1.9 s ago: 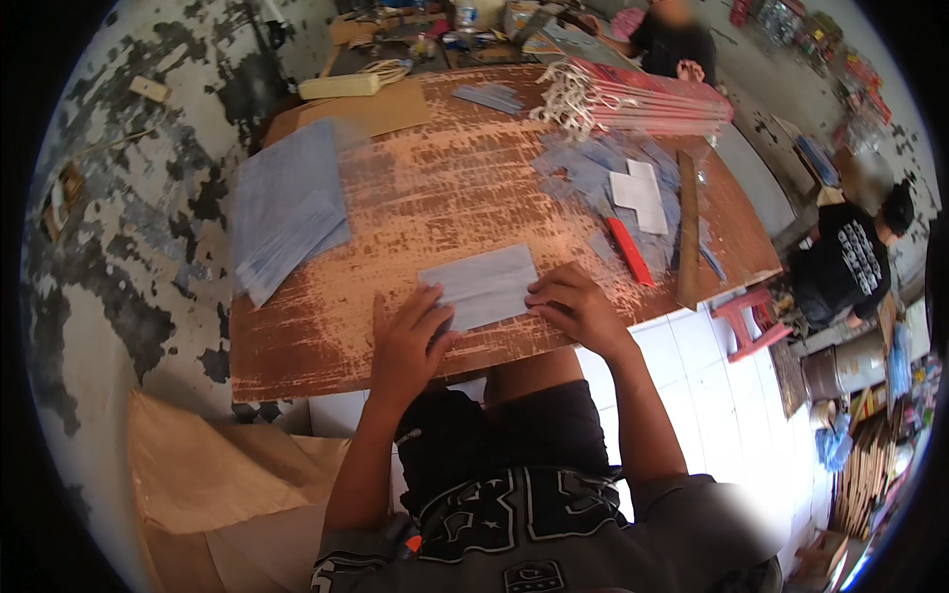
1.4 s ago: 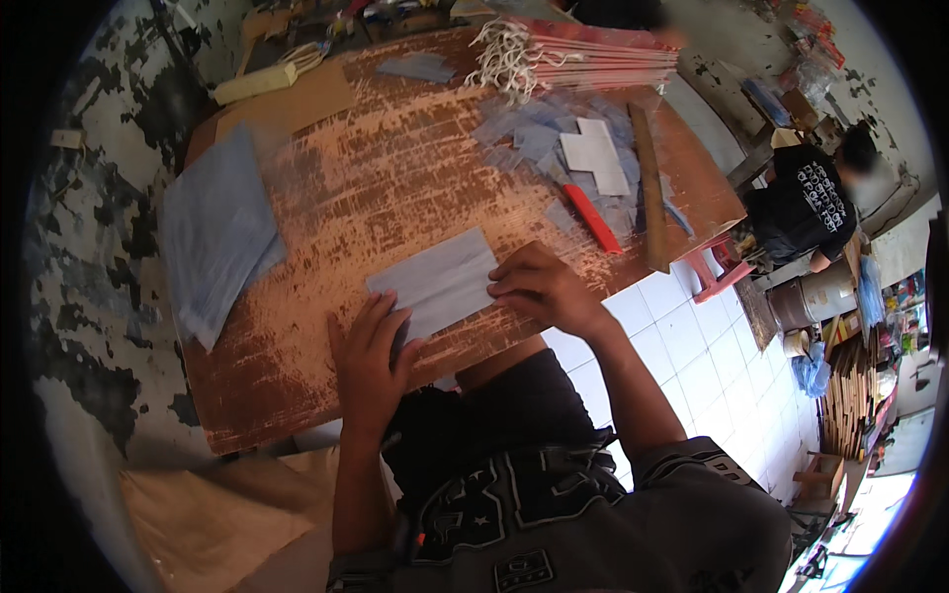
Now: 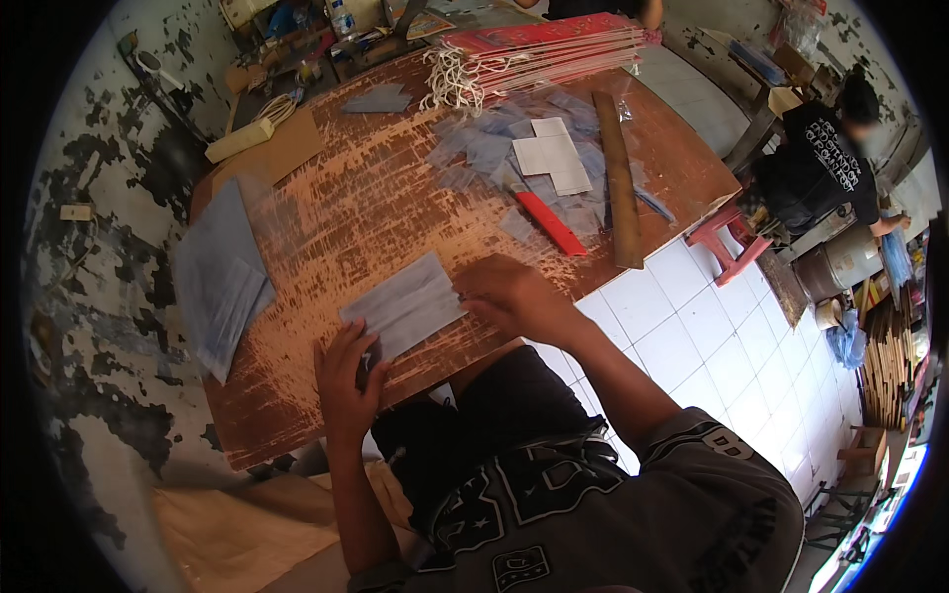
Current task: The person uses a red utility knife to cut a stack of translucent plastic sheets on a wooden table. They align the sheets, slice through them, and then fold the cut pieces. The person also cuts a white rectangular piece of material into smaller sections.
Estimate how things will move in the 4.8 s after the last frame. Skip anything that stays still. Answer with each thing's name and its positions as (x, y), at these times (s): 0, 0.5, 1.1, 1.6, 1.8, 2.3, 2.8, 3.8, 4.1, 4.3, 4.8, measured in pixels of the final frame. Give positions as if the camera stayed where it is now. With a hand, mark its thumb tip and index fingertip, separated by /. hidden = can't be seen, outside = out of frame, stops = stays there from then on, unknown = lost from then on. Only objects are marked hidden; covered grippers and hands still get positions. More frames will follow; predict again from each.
white T-shaped paper template: (553, 154) (553, 154) (564, 122) (404, 291) (401, 307) stops
small stack of translucent plastic sheets: (403, 305) (405, 308) (400, 312) (359, 353) (359, 353) (359, 353) (359, 353) (365, 342) stops
left hand: (385, 364)/(371, 341) (391, 366)/(374, 343) (395, 367)/(376, 339) (378, 369)/(334, 342) (363, 370)/(333, 352) (343, 344)/(333, 331) (358, 329)/(342, 312) (353, 331)/(343, 319) (350, 329)/(342, 320) (349, 331)/(341, 322) (349, 331)/(341, 336)
right hand: (470, 304)/(463, 287) (564, 182)/(586, 160) (592, 157)/(599, 139) (453, 252)/(440, 239) (435, 261)/(425, 254) (434, 263)/(424, 259) (433, 265)/(425, 264) (455, 271)/(450, 248) (451, 280)/(442, 262) stops

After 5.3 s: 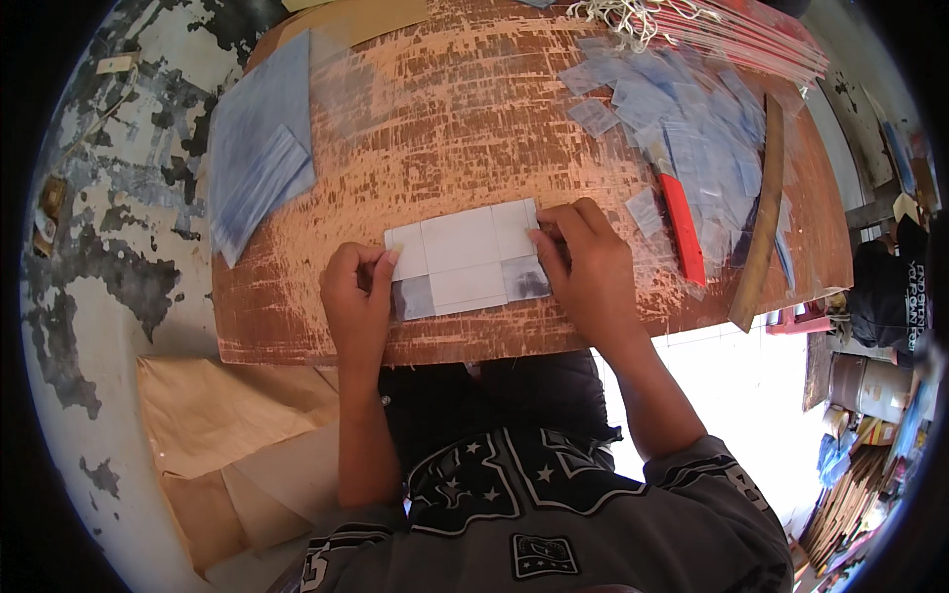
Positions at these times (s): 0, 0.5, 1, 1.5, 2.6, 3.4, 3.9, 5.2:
small stack of translucent plastic sheets: (414, 296) (408, 301) (406, 301) (406, 300) (503, 290) (494, 287) (499, 281) (489, 283)
left hand: (392, 253)/(383, 266) (395, 250)/(385, 260) (398, 248)/(386, 259) (399, 250)/(386, 261) (436, 288)/(420, 242) (462, 315)/(455, 257) stops
right hand: (538, 236)/(547, 222) (542, 232)/(552, 219) (545, 230)/(544, 211) (543, 231)/(543, 221) (525, 272)/(521, 232) (517, 301)/(518, 231) (516, 304)/(517, 233) (507, 304)/(500, 270)

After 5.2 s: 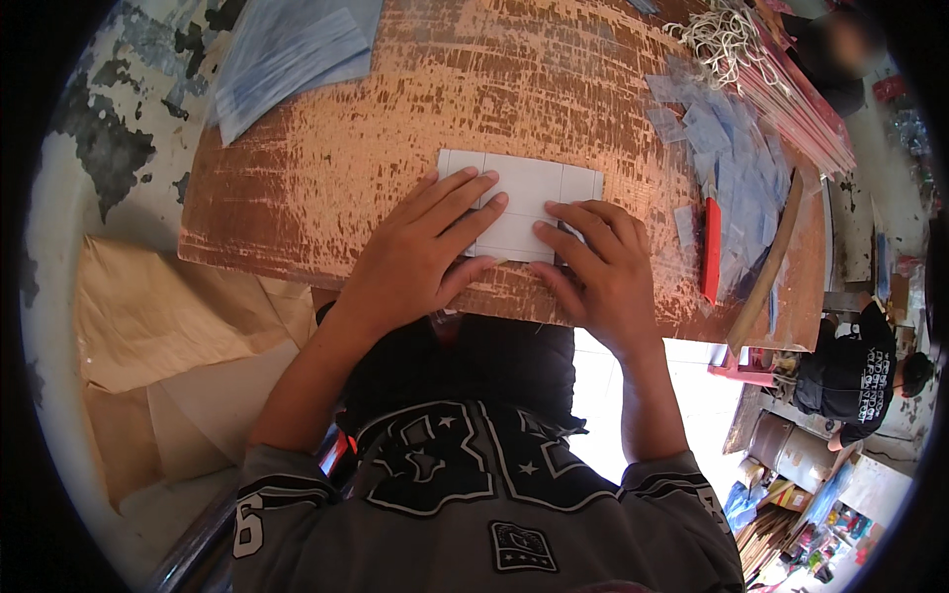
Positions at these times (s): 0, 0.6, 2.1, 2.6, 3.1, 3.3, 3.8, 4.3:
left hand: (489, 263)/(504, 200) (488, 262)/(503, 199) (467, 234)/(487, 204) (473, 225)/(485, 198) (467, 228)/(472, 183) (466, 230)/(471, 185) (465, 231)/(470, 189) (463, 223)/(474, 191)
right hand: (539, 267)/(547, 230) (539, 264)/(544, 229) (568, 236)/(580, 213) (580, 211)/(588, 196) (573, 219)/(584, 202) (574, 222)/(583, 203) (574, 229)/(579, 206) (580, 223)/(583, 207)

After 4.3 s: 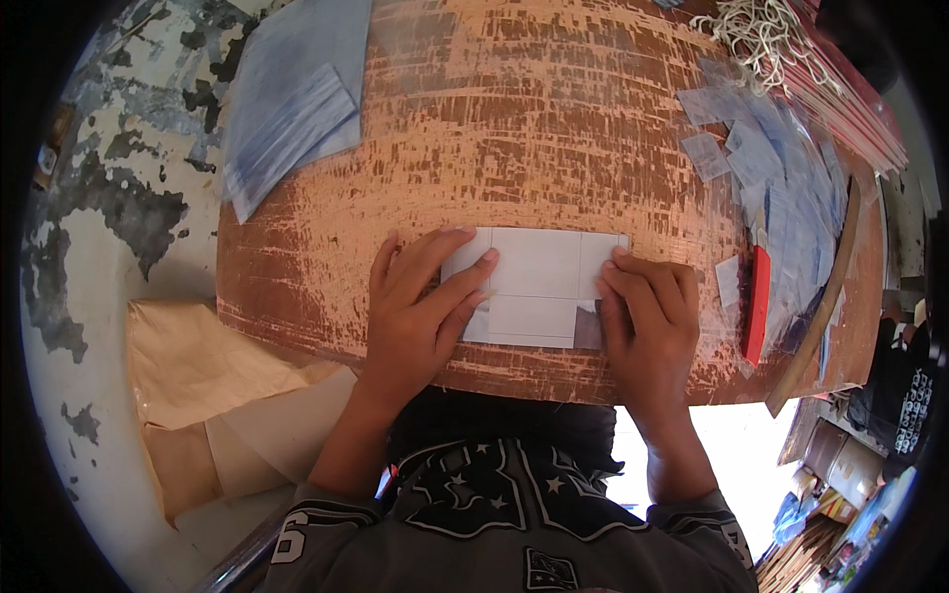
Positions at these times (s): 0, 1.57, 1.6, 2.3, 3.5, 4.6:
small stack of translucent plastic sheets: (587, 325) (467, 302) stops
left hand: (480, 298)/(488, 261) (476, 254)/(454, 214) (475, 253)/(453, 214) (470, 251)/(445, 215) (466, 253)/(454, 215) (473, 255)/(460, 217)

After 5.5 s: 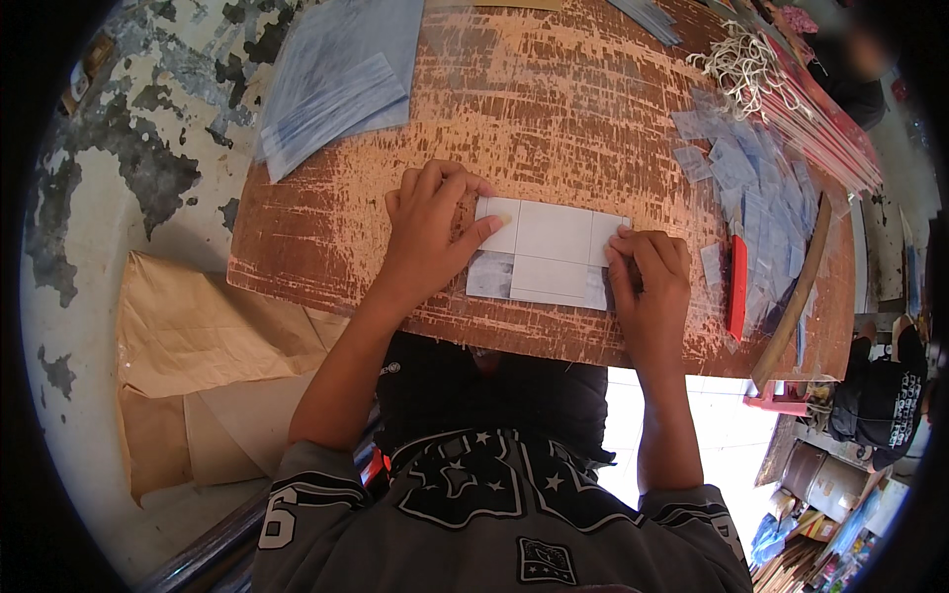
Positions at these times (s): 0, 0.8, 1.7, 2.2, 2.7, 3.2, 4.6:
small stack of translucent plastic sheets: (491, 274) (494, 274) (493, 275) (496, 277) (597, 289) stops
left hand: (499, 225)/(486, 197) (501, 225)/(486, 198) (498, 228)/(488, 213) (504, 244)/(494, 226) (527, 277)/(497, 217) (525, 278)/(539, 221) (546, 288)/(597, 238)

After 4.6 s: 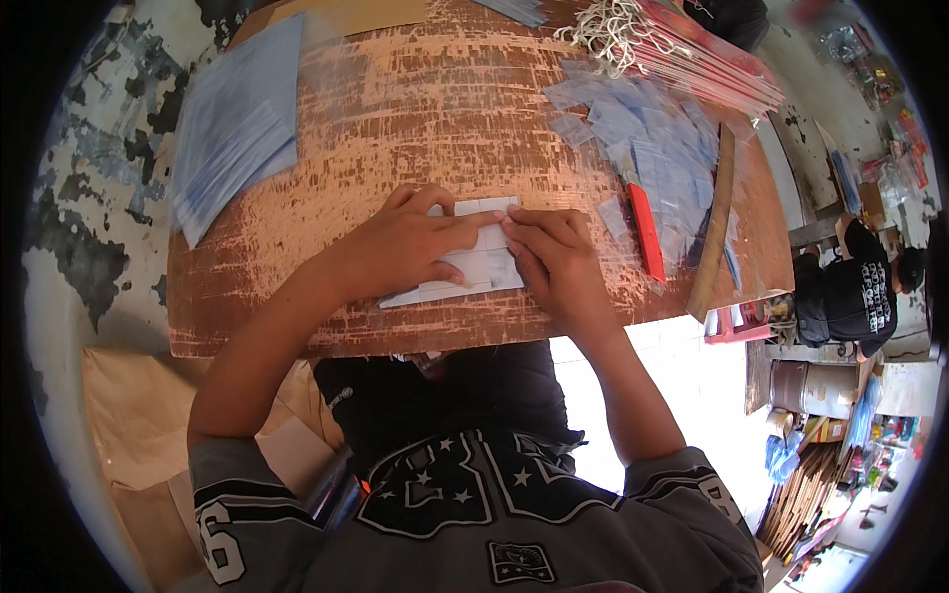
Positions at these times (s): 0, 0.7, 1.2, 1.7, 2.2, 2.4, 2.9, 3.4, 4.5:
red utility knife: (645, 230) (645, 230) (645, 230) (645, 230) (648, 203) (648, 250) (576, 271) (550, 249) (560, 240)
left hand: (458, 284)/(494, 224) (463, 288)/(496, 228) (457, 291)/(490, 237) (457, 289)/(500, 238) (465, 288)/(506, 234) stops
right hand: (516, 246)/(509, 227) (528, 245)/(524, 224) (527, 247)/(524, 226) (559, 248)/(556, 226) (645, 209)/(656, 199) (646, 242)/(640, 235) (577, 292)/(575, 260) (554, 266)/(555, 241) (568, 258)/(569, 237)

